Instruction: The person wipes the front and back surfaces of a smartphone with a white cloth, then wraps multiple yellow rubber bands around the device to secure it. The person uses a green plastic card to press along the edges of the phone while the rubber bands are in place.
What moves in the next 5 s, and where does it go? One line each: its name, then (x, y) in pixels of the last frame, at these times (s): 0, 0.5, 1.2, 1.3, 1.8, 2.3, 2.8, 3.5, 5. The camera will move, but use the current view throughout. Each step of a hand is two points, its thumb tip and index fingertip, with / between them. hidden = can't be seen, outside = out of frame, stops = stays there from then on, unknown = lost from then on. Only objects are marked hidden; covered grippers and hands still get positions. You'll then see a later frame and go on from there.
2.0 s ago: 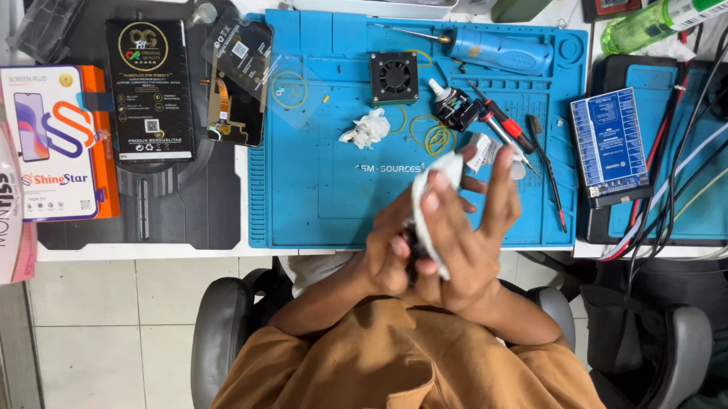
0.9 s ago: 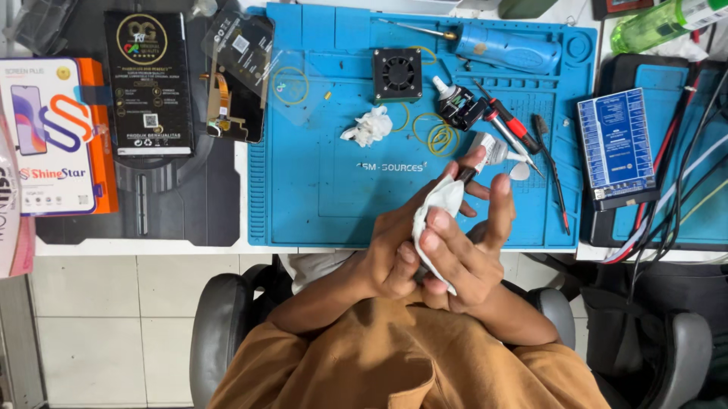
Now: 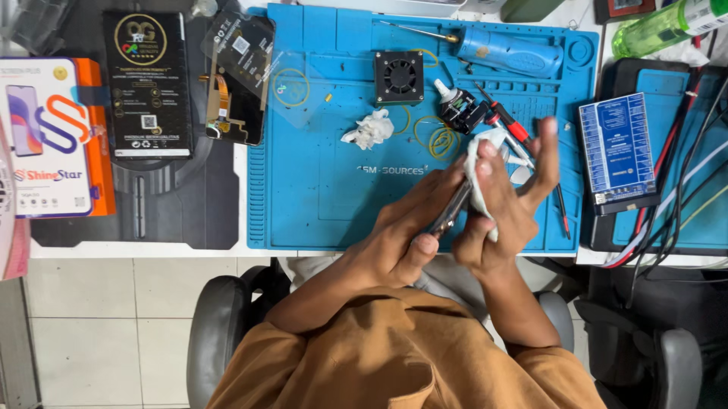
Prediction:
smartphone with light blue back: (453, 209) (434, 172) (437, 175) (434, 173) (429, 172) (428, 195) (421, 228) (425, 245) (420, 248)
white cloth: (480, 176) (438, 217) (446, 213) (443, 205) (437, 200) (462, 160) (465, 201) (483, 224) (545, 222)
left hand: (435, 236)/(463, 162) (411, 200)/(428, 124) (419, 202)/(428, 134) (419, 206)/(426, 134) (416, 194)/(419, 127) (417, 216)/(438, 147) (430, 211)/(440, 194) (437, 226)/(454, 203) (423, 223)/(458, 198)
right hand: (487, 228)/(479, 173) (431, 258)/(426, 209) (442, 253)/(445, 194) (444, 250)/(447, 186) (436, 241)/(439, 186) (456, 198)/(461, 130) (457, 243)/(451, 180) (499, 245)/(468, 202) (567, 267)/(548, 202)

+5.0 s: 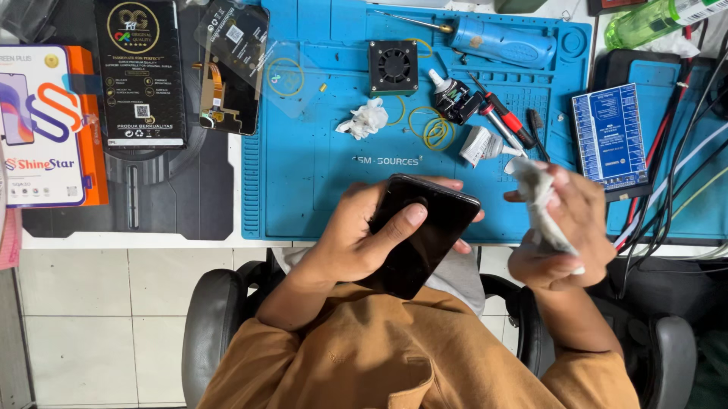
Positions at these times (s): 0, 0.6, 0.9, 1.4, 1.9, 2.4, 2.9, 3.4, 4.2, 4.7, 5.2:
smartphone with light blue back: (419, 236) (416, 238) (411, 240) (422, 241) (419, 239) (431, 233) (416, 226) (417, 219) (403, 182) (410, 186) (415, 197)
white cloth: (541, 209) (478, 219) (478, 223) (480, 213) (476, 216) (535, 205) (425, 185) (422, 165) (389, 251) (414, 258) (419, 271)
left hand: (421, 211)/(455, 186) (426, 220)/(445, 195) (419, 220)/(443, 194) (435, 226)/(447, 200) (432, 221)/(442, 196) (436, 226)/(459, 191) (332, 182)/(429, 126) (362, 153)/(435, 111) (348, 112)/(425, 87) (364, 111)/(442, 94) (382, 113)/(452, 114)
right hand: (563, 252)/(544, 190) (480, 249)/(458, 203) (497, 241)/(469, 194) (493, 239)/(462, 195) (483, 230)/(457, 189) (575, 243)/(538, 176) (410, 241)/(397, 185) (409, 258)/(409, 157) (395, 330)/(369, 244) (425, 338)/(399, 253) (437, 350)/(408, 263)

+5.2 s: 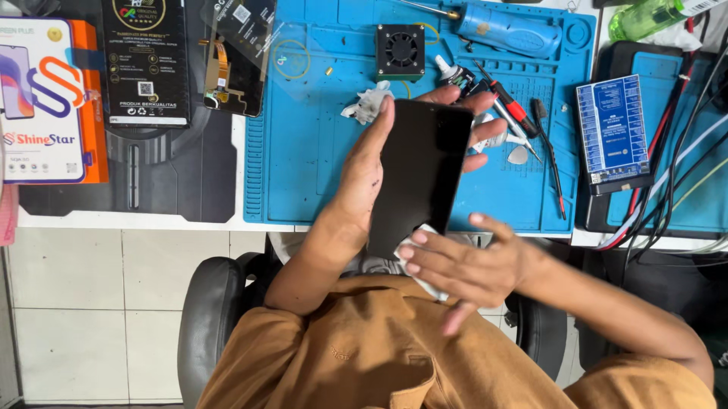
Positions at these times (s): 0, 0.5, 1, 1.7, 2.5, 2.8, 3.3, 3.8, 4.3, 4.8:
smartphone with light blue back: (419, 180) (426, 173) (416, 147) (424, 173) (422, 135) (419, 149) (413, 103) (430, 123) (439, 124) (449, 123)
white cloth: (421, 257) (430, 249) (436, 225) (442, 138) (393, 175) (455, 101) (505, 179) (399, 199) (393, 194) (410, 204)
left hand: (387, 94)/(457, 95) (395, 91)/(464, 93) (358, 75)/(416, 54) (386, 90)/(459, 81) (384, 74)/(453, 57) (401, 85)/(433, 83) (377, 37)/(418, 37) (392, 74)/(449, 41) (398, 61)/(480, 34) (408, 66)/(477, 40)
right hand: (439, 336)/(410, 248) (450, 339)/(413, 235) (417, 245)/(422, 220) (449, 235)/(441, 121) (405, 252)/(378, 162) (450, 190)/(449, 77) (503, 176)/(498, 152) (384, 222)/(393, 179) (393, 244)/(385, 178) (424, 270)/(398, 179)

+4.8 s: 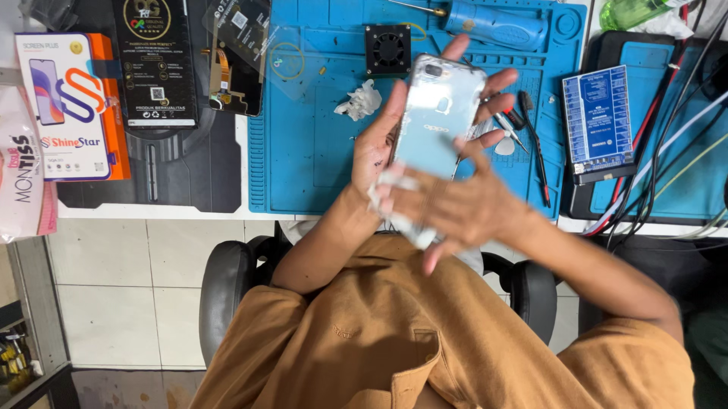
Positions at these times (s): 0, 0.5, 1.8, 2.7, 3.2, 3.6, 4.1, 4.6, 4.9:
smartphone with light blue back: (435, 132) (438, 141) (433, 154) (440, 172) (438, 173) (443, 172) (439, 180) (438, 191) (442, 193)
white cloth: (400, 207) (429, 155) (475, 147) (467, 158) (439, 147) (445, 169) (498, 124) (475, 140) (503, 151)
left hand: (393, 80)/(461, 51) (401, 86)/(468, 70) (390, 92)/(472, 66) (402, 116)/(477, 93) (376, 122)/(479, 88) (372, 120)/(474, 82) (402, 123)/(466, 127) (404, 138)/(453, 122) (414, 132)/(472, 134)
right hand: (414, 270)/(389, 183) (429, 233)/(403, 144) (464, 222)/(459, 135) (446, 236)/(442, 137) (419, 240)/(423, 139) (424, 244)/(429, 152) (467, 209)/(478, 106) (464, 216)/(459, 109) (480, 228)/(482, 120)

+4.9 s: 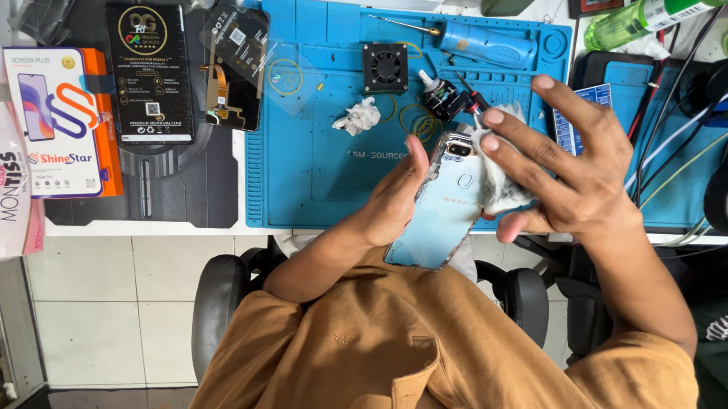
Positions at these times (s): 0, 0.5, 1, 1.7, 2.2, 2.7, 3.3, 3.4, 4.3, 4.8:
smartphone with light blue back: (440, 202) (437, 204) (436, 202) (442, 180) (436, 175) (433, 168) (430, 159) (437, 170) (433, 165) (426, 165)
white cloth: (505, 165) (500, 163) (497, 158) (431, 178) (408, 158) (397, 145) (399, 210) (424, 190) (403, 213) (460, 170)
left hand: (413, 143)/(468, 144) (415, 141)/(481, 158) (414, 138)/(480, 159) (380, 118)/(475, 94) (365, 140)/(451, 84) (324, 156)/(421, 78) (370, 103)/(463, 60) (376, 107)/(476, 65) (376, 97)/(471, 79) (369, 92)/(463, 76)
right hand: (484, 240)/(483, 134) (483, 237)/(472, 134) (482, 238)/(484, 137) (420, 271)/(417, 184) (399, 272)/(399, 166) (391, 263)/(399, 146) (391, 279)/(395, 197) (405, 261)/(419, 172) (402, 287)/(391, 198) (446, 251)/(448, 152)

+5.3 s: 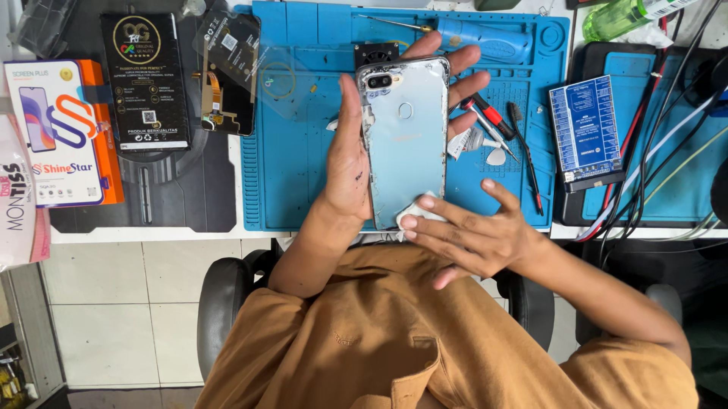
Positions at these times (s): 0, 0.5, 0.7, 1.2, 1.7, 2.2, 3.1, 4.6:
smartphone with light blue back: (406, 145) (418, 155) (397, 135) (413, 152) (402, 138) (400, 112) (340, 141) (387, 150)
white cloth: (416, 216) (416, 160) (389, 215) (406, 155) (394, 195) (471, 175) (480, 187) hidden
left hand: (334, 74)/(433, 47) (360, 75)/(448, 64) (336, 71)/(412, 41) (333, 92)/(421, 55) (329, 90)/(406, 57) (374, 105)/(356, 56) (290, 138)/(351, 100) (402, 157)/(366, 103)
right hand: (427, 285)/(412, 225) (411, 250)/(404, 143) (391, 284)/(382, 203) (401, 244)/(391, 140) (396, 211)/(385, 199) (456, 166)/(469, 147) (479, 178)/(483, 169) (486, 110)/(486, 83)

